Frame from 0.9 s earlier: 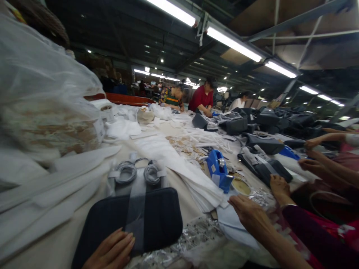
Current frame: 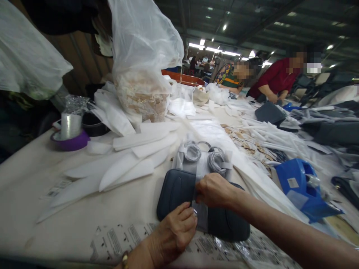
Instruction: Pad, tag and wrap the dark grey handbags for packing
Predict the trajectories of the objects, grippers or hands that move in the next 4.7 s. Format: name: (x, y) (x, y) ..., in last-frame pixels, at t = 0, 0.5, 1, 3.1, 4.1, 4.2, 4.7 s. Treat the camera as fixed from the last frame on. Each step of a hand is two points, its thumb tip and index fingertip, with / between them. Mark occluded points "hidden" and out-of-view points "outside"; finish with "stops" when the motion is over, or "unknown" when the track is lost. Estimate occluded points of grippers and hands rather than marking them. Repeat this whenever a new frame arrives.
left hand: (194, 228)/(199, 226) (193, 227)/(196, 232) (175, 195)/(166, 173) (185, 159)/(180, 160) (191, 156)/(181, 149) (202, 156)/(199, 148) (229, 164)/(223, 150)
right hand: (198, 197)/(202, 193) (202, 234)/(190, 219) (248, 212)/(250, 196) (174, 146)/(177, 143) (228, 142)/(226, 150) (224, 149)/(224, 153) (225, 151)/(225, 152)

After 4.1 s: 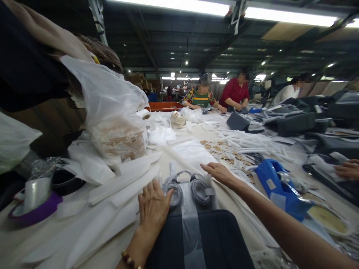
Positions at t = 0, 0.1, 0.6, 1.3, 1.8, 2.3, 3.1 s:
left hand: (170, 189)/(160, 184) (179, 187)/(175, 179) (208, 186)/(200, 172) (202, 182)/(203, 181) (211, 186)/(202, 173) (208, 183)/(201, 176) (208, 189)/(197, 178)
right hand: (201, 165)/(203, 172) (199, 172)/(202, 176) (203, 173)/(203, 174) (208, 173)/(204, 170) (200, 170)/(203, 175) (201, 174)/(200, 172) (198, 166)/(200, 166)

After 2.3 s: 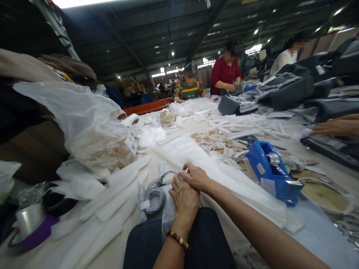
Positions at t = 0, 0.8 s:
right hand: (183, 172)/(183, 170) (180, 166)/(182, 164)

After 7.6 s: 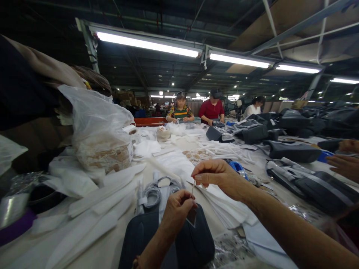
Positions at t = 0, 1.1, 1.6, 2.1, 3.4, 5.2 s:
brown hang tag with string: (192, 215) (190, 237) hidden hidden hidden hidden
left hand: (193, 200)/(195, 201) (183, 182)/(182, 191) (175, 196)/(174, 194) (175, 175)/(175, 174) (166, 179)/(168, 180) (161, 177)/(159, 172)
right hand: (195, 180)/(193, 178) (179, 218)/(177, 223) (179, 189)/(182, 201) (177, 165)/(178, 169) (177, 178)/(176, 176) (169, 180)/(163, 180)

